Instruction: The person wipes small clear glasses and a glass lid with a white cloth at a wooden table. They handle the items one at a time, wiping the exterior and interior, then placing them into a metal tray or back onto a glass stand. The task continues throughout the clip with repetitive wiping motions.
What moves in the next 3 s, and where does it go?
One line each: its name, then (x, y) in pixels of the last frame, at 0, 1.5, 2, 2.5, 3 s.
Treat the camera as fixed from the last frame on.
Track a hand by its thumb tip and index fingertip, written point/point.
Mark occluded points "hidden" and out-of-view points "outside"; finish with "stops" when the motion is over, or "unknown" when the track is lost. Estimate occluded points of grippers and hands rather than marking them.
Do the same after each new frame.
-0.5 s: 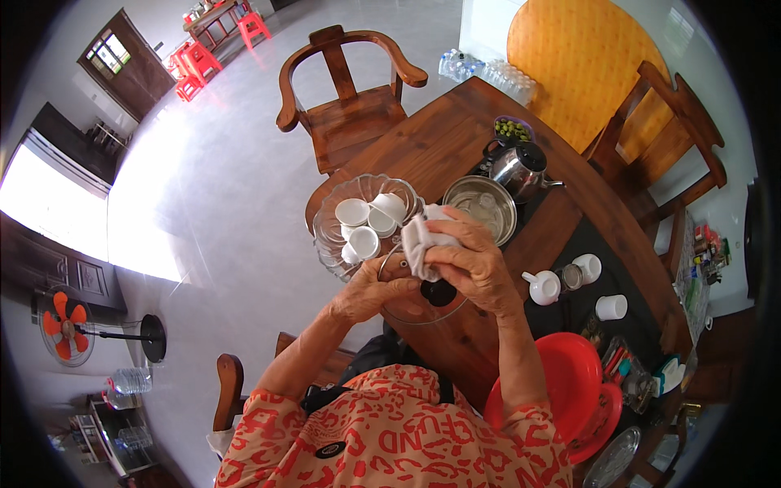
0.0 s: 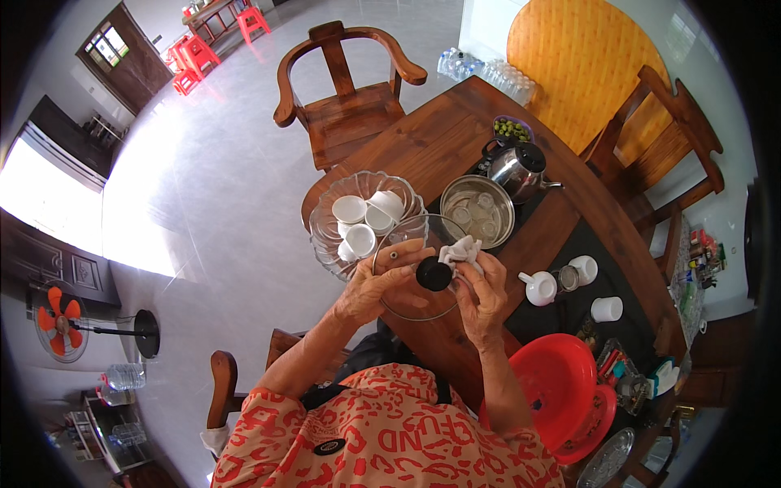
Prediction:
glass lid with black knob: (422, 267) (423, 233) (425, 231) (429, 235) (423, 237)
white cloth: (461, 253) (439, 260) (435, 263) (425, 266) (466, 255)
left hand: (408, 267)/(420, 243) (392, 231)/(408, 214) (378, 225)/(409, 210) (385, 230)/(415, 216) (378, 226)/(413, 217)
right hand: (457, 283)/(458, 266) (434, 278)/(437, 258) (441, 281)/(439, 265) (425, 289)/(423, 272) (469, 277)/(469, 258)

